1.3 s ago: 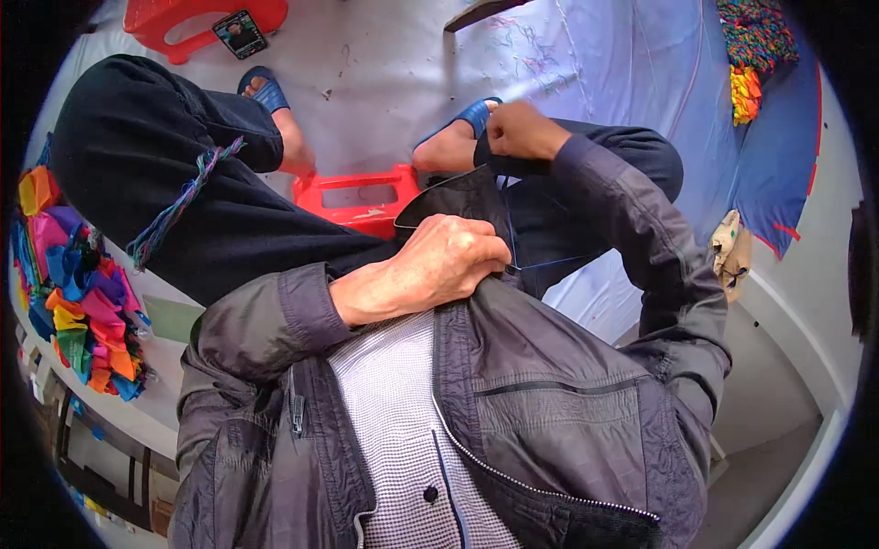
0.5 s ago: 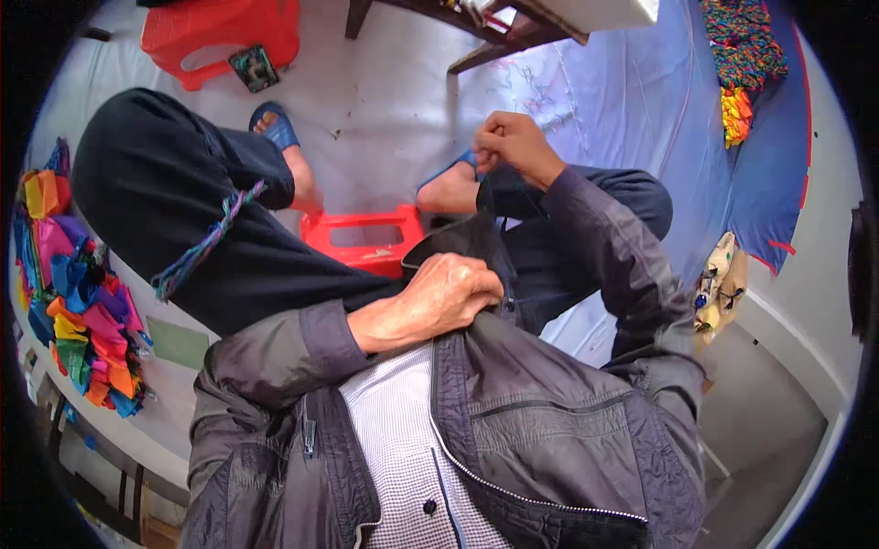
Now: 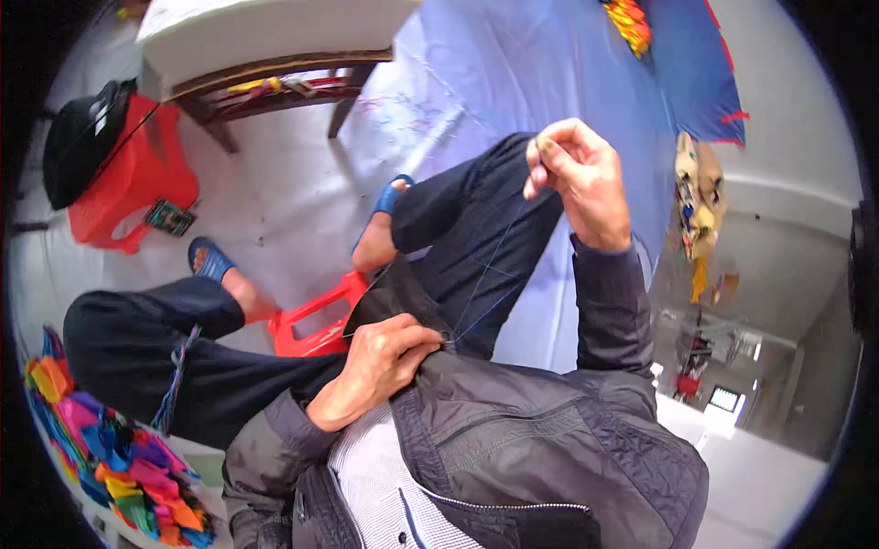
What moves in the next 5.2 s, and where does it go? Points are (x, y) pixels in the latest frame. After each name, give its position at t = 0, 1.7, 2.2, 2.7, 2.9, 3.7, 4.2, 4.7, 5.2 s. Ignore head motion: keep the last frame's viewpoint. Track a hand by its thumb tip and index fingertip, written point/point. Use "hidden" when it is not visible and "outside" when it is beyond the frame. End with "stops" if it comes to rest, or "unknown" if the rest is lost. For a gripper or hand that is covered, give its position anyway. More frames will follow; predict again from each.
blue thread: (488, 269) (503, 268) (507, 263) (521, 234) (523, 226) (526, 186) (496, 172) (450, 188) (389, 212)
left hand: (430, 348)/(437, 340) (430, 353)/(436, 343) (426, 348)/(433, 338) (372, 314)/(377, 304) (357, 309)/(359, 299) (299, 279)/(300, 280) (299, 273)/(300, 272) (281, 263)/(273, 232) (374, 234)/(366, 163)
right hand: (540, 142)/(537, 144) (551, 179)/(558, 177) (571, 176)/(574, 176) (657, 165)/(648, 159) (662, 161)/(652, 155) (763, 120)/(760, 113) (768, 101)/(764, 88) (681, 114)/(656, 76) (386, 194)/(385, 185)

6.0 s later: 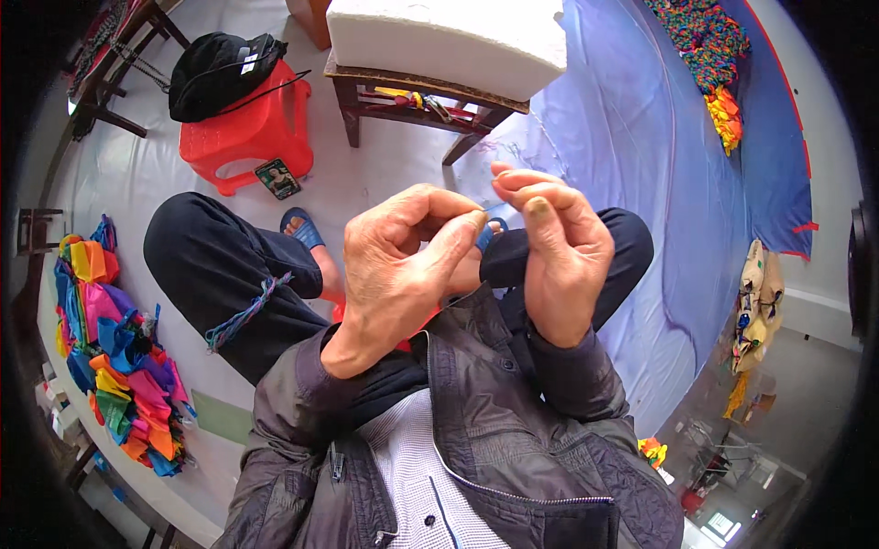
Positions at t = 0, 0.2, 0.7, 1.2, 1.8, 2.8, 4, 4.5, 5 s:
blue thread: (500, 209) (479, 204) (471, 233) (462, 225) (475, 230) (484, 234) (494, 277) (473, 284) (473, 293)
left hand: (476, 222)/(478, 220) (454, 216)/(461, 215) (447, 224)/(453, 225) (450, 231)/(455, 231) (463, 241)/(462, 235) (474, 264)/(473, 250) (484, 285)/(479, 277) (462, 279)/(464, 269) (462, 283)/(465, 275)
right hand: (533, 204)/(520, 202) (568, 304)/(538, 313) (498, 259)/(522, 250) (484, 268)/(469, 204) (485, 250)/(486, 224) (497, 232)/(491, 217) (496, 271)/(492, 276) (479, 282)/(475, 284) (478, 294)/(477, 296)

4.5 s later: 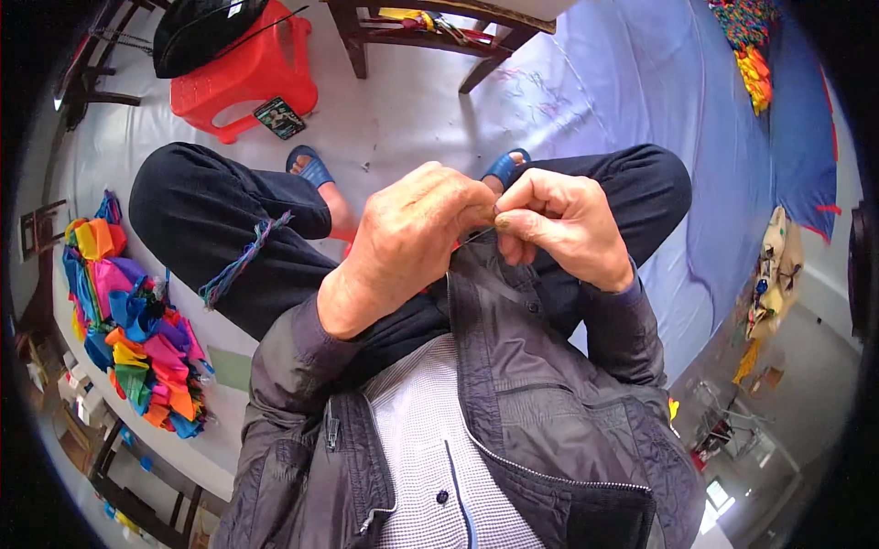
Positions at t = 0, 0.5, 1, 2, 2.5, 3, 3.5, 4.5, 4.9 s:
blue thread: (494, 217) (495, 227) (494, 217) (497, 223) (495, 218) (492, 215) (485, 208) (484, 197) (482, 195)
left hand: (482, 210)/(485, 198) (482, 215)/(486, 206) (479, 207)/(483, 198) (476, 223)/(480, 213) (471, 221)/(474, 214) (461, 218)/(467, 214) (445, 216)/(449, 211) (470, 206)/(475, 188) (463, 205)/(467, 197)
right hand: (501, 214)/(498, 217) (501, 228)/(499, 230) (500, 224)/(493, 224) (501, 229)/(517, 227) (503, 222)/(515, 214) (516, 220)/(526, 216) (522, 209)/(543, 202) (494, 194)/(510, 184) (491, 193)/(506, 182)

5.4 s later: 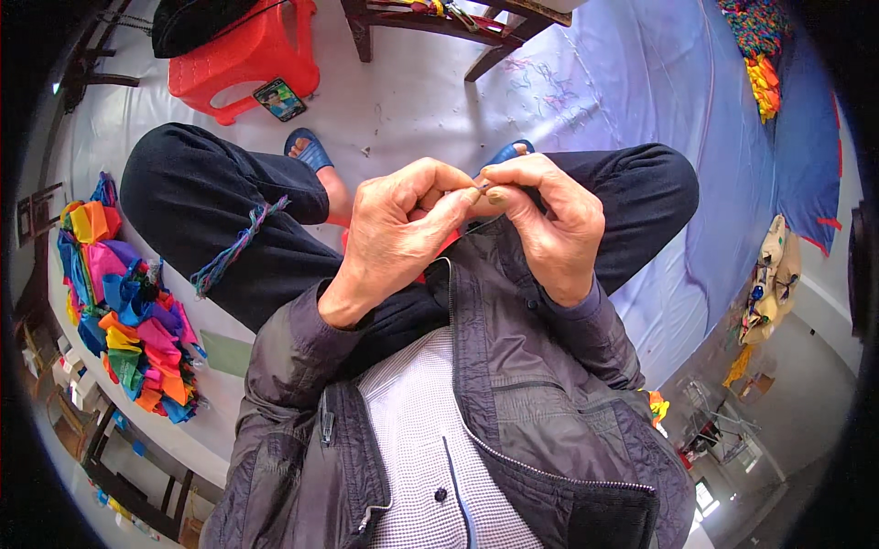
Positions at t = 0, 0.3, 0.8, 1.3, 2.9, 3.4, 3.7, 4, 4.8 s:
blue thread: (482, 189) (483, 199) (480, 186) (580, 155) (615, 34) (645, 46) (617, 29) stops
left hand: (468, 195)/(465, 191) (467, 201)/(464, 198) (466, 196)/(468, 196) (445, 213)/(452, 213) unknown
right hand: (492, 187)/(498, 174) (495, 189)/(497, 175) (488, 188)/(494, 181) (702, 106)/(692, 108) (629, 102)/(618, 98) (678, 115)/(665, 105) (667, 110)/(655, 99) (657, 106)/(646, 97) (658, 103)/(646, 94)

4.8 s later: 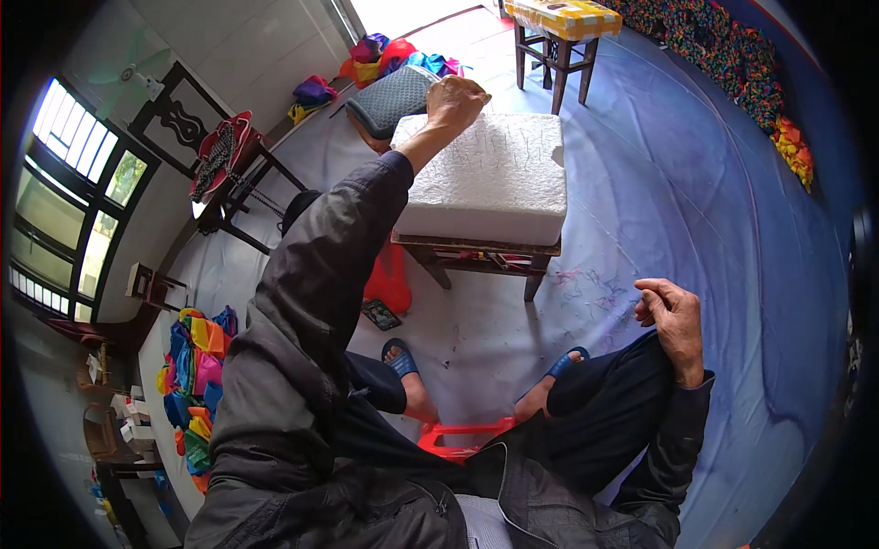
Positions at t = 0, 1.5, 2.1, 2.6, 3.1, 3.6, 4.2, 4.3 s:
bundle of multicolored threads: (340, 401) (340, 401) (340, 401) (346, 407) (340, 411) (350, 409) (356, 415) (358, 414)
left hand: (488, 95)/(483, 94) (364, 216)/(363, 184) (291, 392)/(290, 374) (301, 391)/(298, 373) (323, 392)/(321, 378) (345, 400)/(341, 388) (349, 405)/(346, 393) (354, 408)/(350, 393)
right hand: (646, 288)/(638, 284) (578, 341)/(575, 335) (389, 401)/(387, 389) (389, 395)/(389, 389) (399, 402)/(399, 401) (404, 403)/(402, 404) (429, 402)/(429, 404) (425, 406)/(423, 406)

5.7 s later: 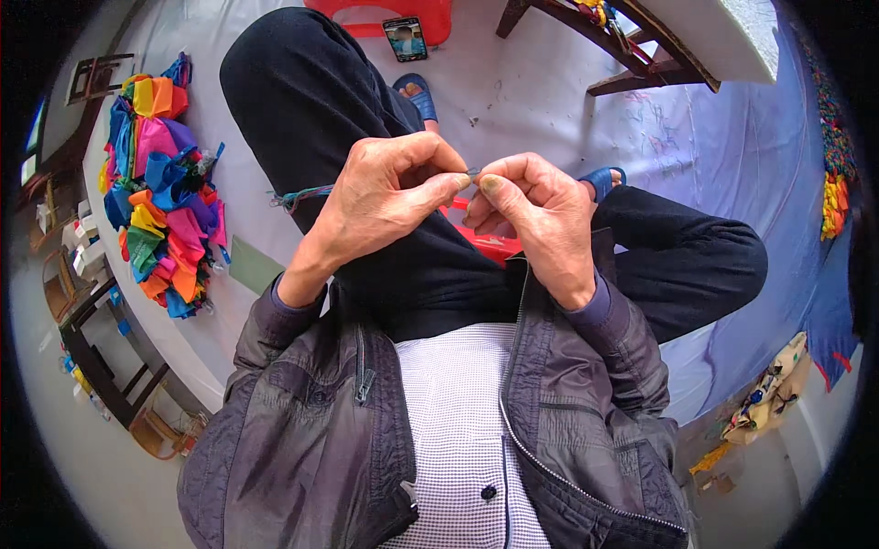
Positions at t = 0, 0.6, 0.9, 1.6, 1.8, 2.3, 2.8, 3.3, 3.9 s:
left hand: (457, 178)/(453, 177) (459, 182)/(451, 180) (456, 181)/(451, 180) (454, 187)/(451, 182) (455, 189)/(452, 184) (454, 184)/(451, 181) (444, 181)/(445, 180) (441, 180)/(440, 181) (439, 186)/(437, 185)
right hand: (490, 175)/(479, 176) (494, 169)/(482, 168) (492, 169)/(480, 170) (479, 177)/(472, 172) (479, 175)/(473, 173) (476, 179)/(473, 179) (485, 176)/(481, 177) (506, 165)/(494, 165) (485, 172)/(477, 173)

